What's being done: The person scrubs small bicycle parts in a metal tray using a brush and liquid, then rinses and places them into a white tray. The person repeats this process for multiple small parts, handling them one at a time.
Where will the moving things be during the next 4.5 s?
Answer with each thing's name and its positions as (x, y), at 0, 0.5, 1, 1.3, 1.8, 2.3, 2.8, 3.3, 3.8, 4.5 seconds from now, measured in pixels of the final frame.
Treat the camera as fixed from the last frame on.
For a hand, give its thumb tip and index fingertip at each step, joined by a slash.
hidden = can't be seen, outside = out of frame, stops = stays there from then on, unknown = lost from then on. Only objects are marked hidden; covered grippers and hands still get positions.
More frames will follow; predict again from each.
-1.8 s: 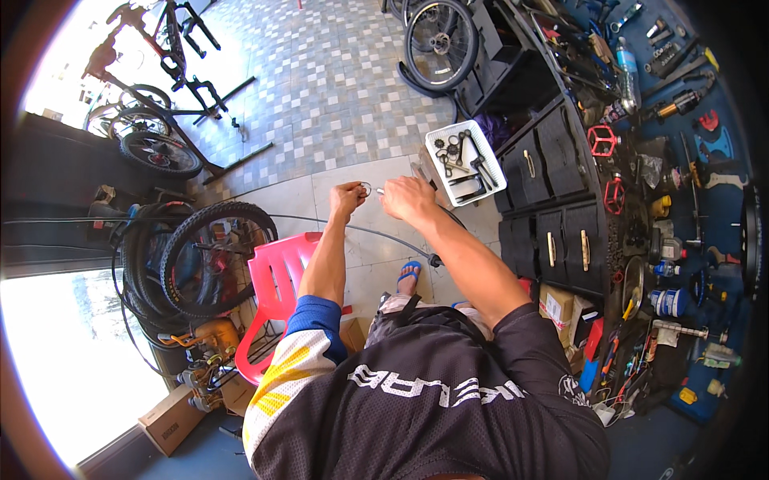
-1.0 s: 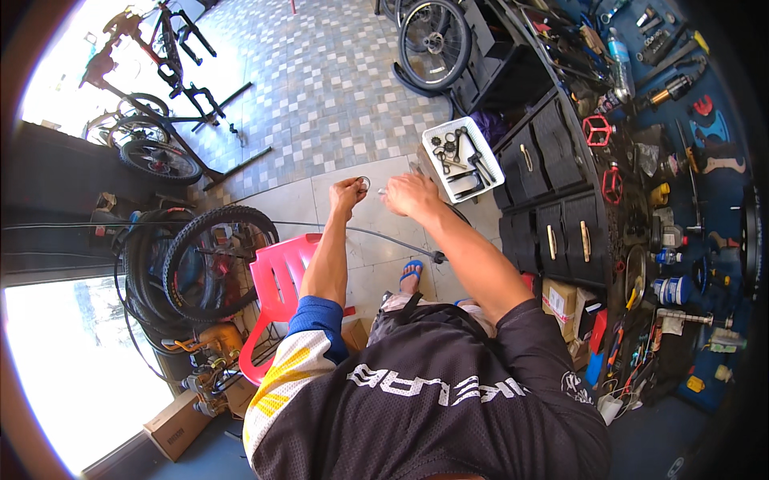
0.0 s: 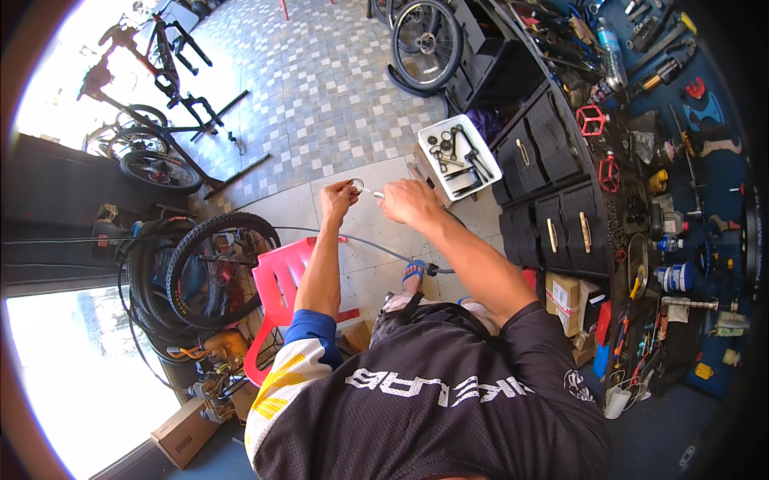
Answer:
metal air blow gun with hose: (379, 194) (383, 196) (389, 194) (414, 211) (534, 289) (587, 283) (577, 273) (586, 258) (586, 261) (609, 263)
silver metal ring: (357, 185) (365, 187) (364, 188) (376, 195) (437, 154) hidden hidden hidden hidden hidden
small red ring: hidden hidden hidden hidden hidden hidden (602, 249) (602, 249) (613, 245) (614, 238)
left hand: (347, 185)/(351, 181) (357, 188)/(360, 183) (356, 189)/(360, 185) (371, 195)/(375, 192) (441, 164)/(440, 162) (449, 219)/(442, 220) (511, 214)/(506, 214) (607, 207)/(605, 203) (632, 253)/(635, 252) (633, 247)/(633, 246)
right hand: (383, 204)/(395, 205) (389, 202)/(401, 203) (399, 202)/(405, 204) (419, 220)/(426, 219) (525, 290)/(527, 292) (572, 286)/(577, 284) (559, 271)/(559, 269) (573, 251)/(569, 254) (568, 261)/(565, 270) (627, 291)/(633, 292)

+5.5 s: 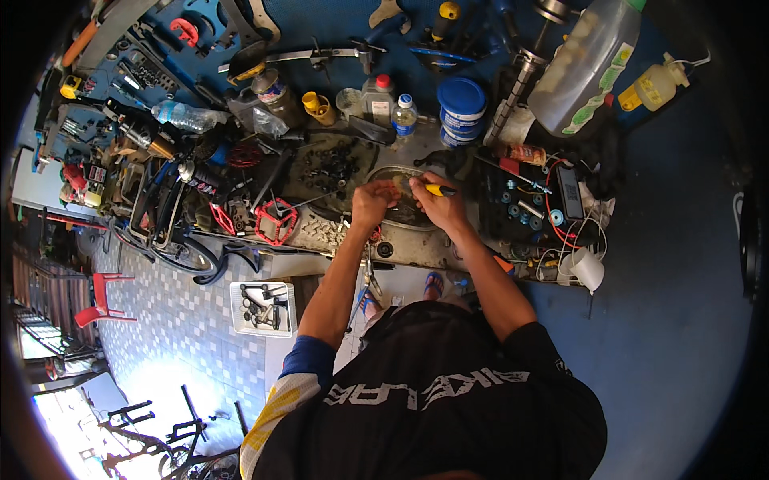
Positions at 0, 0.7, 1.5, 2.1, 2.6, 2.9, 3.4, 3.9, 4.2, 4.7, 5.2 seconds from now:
yellow-handled brush: (431, 188) (429, 194) (435, 194) (433, 187) (422, 199) (429, 198) (432, 192) (426, 200) stops
small red ring: (392, 192) (392, 189) (387, 190) (392, 181) (391, 191) (392, 192) (395, 187) (392, 190) (395, 164) (345, 182) (289, 348)
left hand: (389, 192)/(393, 182) (392, 189)/(393, 175) (386, 188)/(388, 181) (392, 182)/(389, 167) (387, 188)/(388, 180) (389, 191)/(392, 186) (394, 190)/(392, 176) (389, 192)/(389, 183) (402, 168)/(404, 162) (347, 185)/(347, 185) (277, 357)/(278, 353)
right hand: (411, 181)/(416, 185) (413, 186)/(413, 190) (424, 196)/(427, 190) (414, 180)/(417, 188) (407, 199)/(411, 192) (417, 200)/(420, 191) (416, 185)/(416, 189) (431, 206)/(424, 192) (453, 215)/(447, 196) (395, 309)/(390, 292) (368, 247)/(366, 249)

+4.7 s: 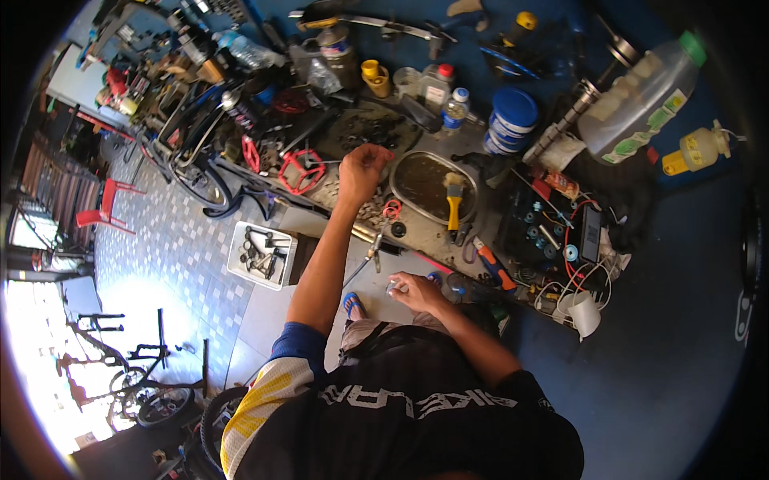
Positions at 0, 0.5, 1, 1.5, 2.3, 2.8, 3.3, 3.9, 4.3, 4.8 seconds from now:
metal air blow gun with hose: (376, 246) (379, 235) (243, 301) (226, 329) (232, 321) (322, 289) (369, 265) (406, 247) (396, 245) (393, 246)
small red ring: (383, 156) (261, 303) (241, 313) (242, 318) (247, 313) (254, 275) hidden hidden hidden hidden
left hand: (385, 156)/(386, 157) (259, 302)/(262, 299) (237, 314)/(239, 310) (239, 320)/(240, 315) (243, 311)/(244, 308) (253, 272)/(254, 273) (278, 280)/(281, 280) (325, 232)/(327, 230) (375, 193)/(377, 187) (435, 198)/(440, 183)
right hand: (389, 292)/(390, 275) (384, 225)/(381, 226) (255, 301)/(267, 280) (241, 329)/(250, 320) (247, 321)/(256, 314) (331, 292)/(341, 286) (380, 272)/(383, 257) (392, 257)/(396, 256) (380, 255)/(388, 255) (452, 228)/(474, 222)

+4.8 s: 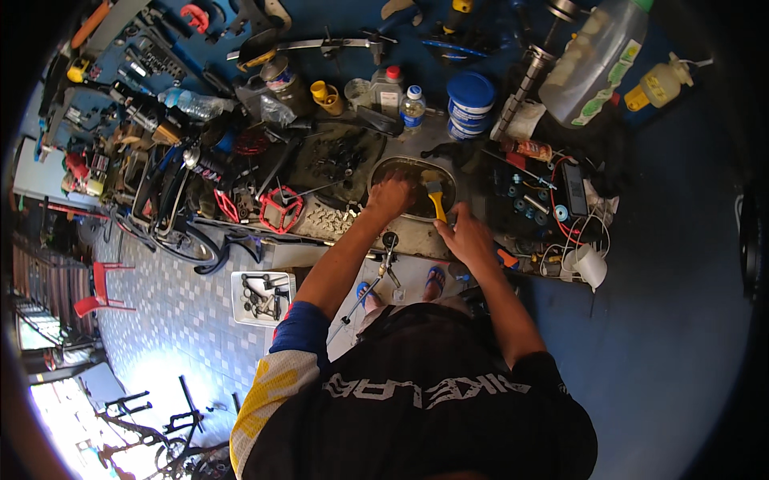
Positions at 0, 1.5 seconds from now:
yellow-handled brush: (435, 196) (441, 180)
left hand: (413, 199)/(413, 183) (400, 182)/(402, 173)
right hand: (438, 224)/(457, 211) (424, 176)/(426, 177)

